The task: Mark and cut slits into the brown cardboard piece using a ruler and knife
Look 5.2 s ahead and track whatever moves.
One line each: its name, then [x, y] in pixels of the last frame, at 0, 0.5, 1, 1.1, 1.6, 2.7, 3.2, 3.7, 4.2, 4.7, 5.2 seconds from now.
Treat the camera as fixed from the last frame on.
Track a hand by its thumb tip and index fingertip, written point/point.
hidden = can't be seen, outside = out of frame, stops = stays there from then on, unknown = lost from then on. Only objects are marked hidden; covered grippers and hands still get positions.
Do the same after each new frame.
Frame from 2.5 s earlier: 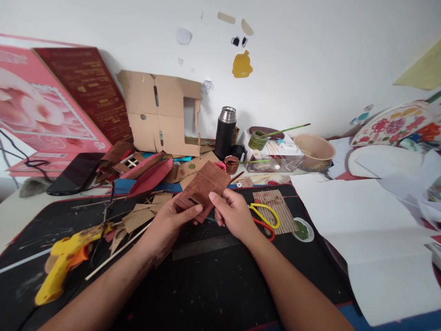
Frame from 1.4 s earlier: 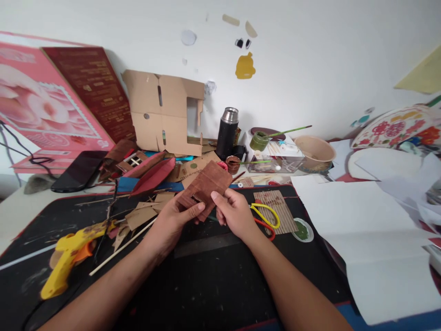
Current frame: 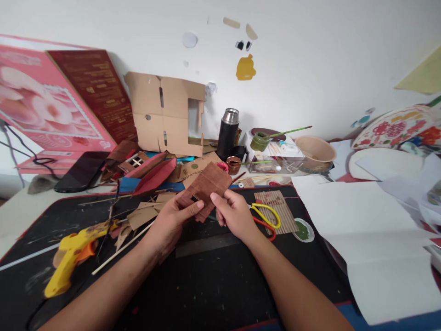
left hand: [207, 201]/[208, 194] [208, 201]/[207, 195] [212, 208]/[206, 202] [211, 208]/[206, 203] [210, 206]/[205, 202] [204, 198]/[205, 193] [203, 197]/[202, 196] [197, 192]/[199, 192] [197, 191]/[193, 193] [198, 196]/[198, 193] [202, 200]/[201, 194]
right hand: [211, 193]/[217, 205] [211, 194]/[217, 205] [212, 192]/[219, 204] [212, 192]/[219, 204] [210, 193]/[218, 206] [211, 193]/[217, 205] [212, 193]/[218, 206] [207, 198]/[209, 203] [204, 202]/[204, 203] [207, 198]/[210, 206] [208, 197]/[210, 207]

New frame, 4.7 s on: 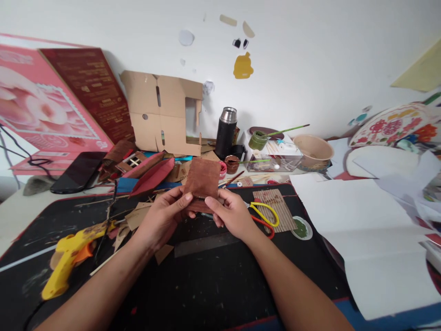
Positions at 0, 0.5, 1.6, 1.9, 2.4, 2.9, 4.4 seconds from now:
left hand: [196, 195]/[196, 193] [201, 200]/[199, 193] [200, 198]/[199, 187] [199, 197]/[199, 187] [194, 192]/[195, 189] [196, 194]/[198, 190] [199, 199]/[189, 176]

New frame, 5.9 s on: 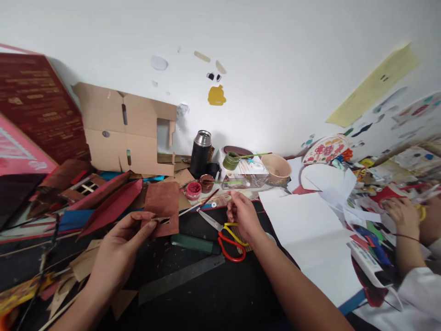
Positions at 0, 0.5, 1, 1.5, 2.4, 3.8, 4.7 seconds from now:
green-handled paintbrush with brown tip: [226, 181] [224, 178] [227, 179] [230, 184] [229, 191] stops
left hand: [157, 220]/[152, 217] [158, 217]/[155, 218] [160, 217]/[157, 218] [163, 217]/[160, 218] stops
right hand: [231, 188]/[229, 196] [223, 170]/[218, 178] [227, 170]/[222, 181] [233, 174]/[227, 186] [227, 185]/[227, 199] [232, 181]/[225, 193] [236, 182]/[229, 192]

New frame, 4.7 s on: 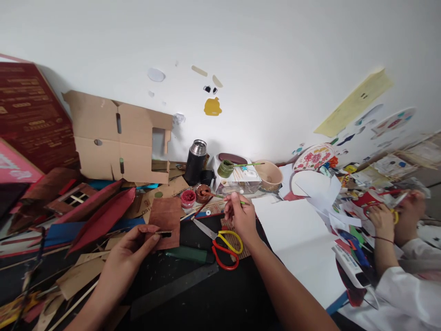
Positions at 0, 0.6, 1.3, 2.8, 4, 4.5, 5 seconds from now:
green-handled paintbrush with brown tip: [227, 199] [226, 203] [227, 201] [231, 209] [194, 242] [198, 239] [206, 238]
right hand: [231, 193]/[224, 202] [229, 199]/[221, 207] [231, 197]/[223, 206] [236, 198]/[229, 211] [207, 234]/[195, 251] [211, 232]/[199, 249] [221, 230]/[210, 245]

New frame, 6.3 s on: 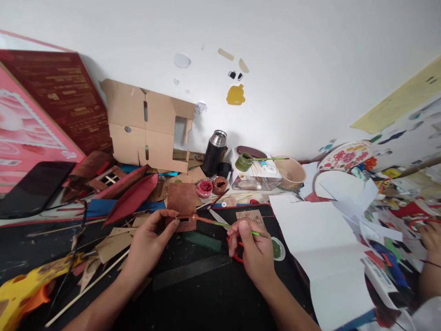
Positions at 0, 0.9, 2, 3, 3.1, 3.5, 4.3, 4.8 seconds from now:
green-handled paintbrush with brown tip: [228, 226] [218, 228] [232, 230] [227, 228] [230, 228] [230, 227] [227, 230] [226, 230]
left hand: [180, 218]/[176, 216] [182, 219]/[179, 216] [181, 219]/[177, 216] [182, 219]/[178, 216] [181, 218]/[177, 216] [180, 218]/[176, 214] [180, 219]/[176, 208] [180, 223]/[176, 206]
right hand: [242, 220]/[228, 235] [234, 223]/[219, 239] [248, 224]/[234, 238] [241, 221]/[227, 236] [245, 220]/[230, 235] [248, 223]/[232, 237] [243, 222]/[228, 236] [242, 223]/[228, 238]

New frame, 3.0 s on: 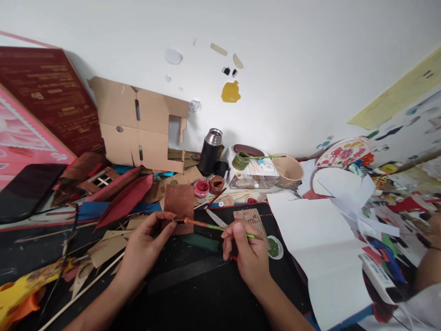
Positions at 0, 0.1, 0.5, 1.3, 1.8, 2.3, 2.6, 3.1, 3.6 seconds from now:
brown cardboard piece with a slit: [178, 209] [179, 208] [177, 206] [178, 207] [178, 209] [176, 211] [173, 209] [167, 206] [177, 214]
green-handled paintbrush with brown tip: [222, 229] [225, 228] [226, 228] [222, 230] [221, 231] [219, 236] [225, 233] [236, 223] [220, 231]
left hand: [177, 220]/[173, 217] [176, 220]/[172, 217] [175, 219]/[171, 215] [175, 221]/[171, 209] [175, 224]/[171, 206] [175, 227]/[173, 204] [173, 225]/[167, 202] [165, 219]/[155, 199] [172, 233]/[161, 208]
right hand: [236, 221]/[222, 237] [240, 221]/[226, 236] [243, 223]/[227, 238] [238, 222]/[224, 237] [237, 223]/[224, 239] [236, 229]/[221, 244] [245, 229]/[230, 243] [240, 220]/[226, 226] [213, 230]/[205, 230]

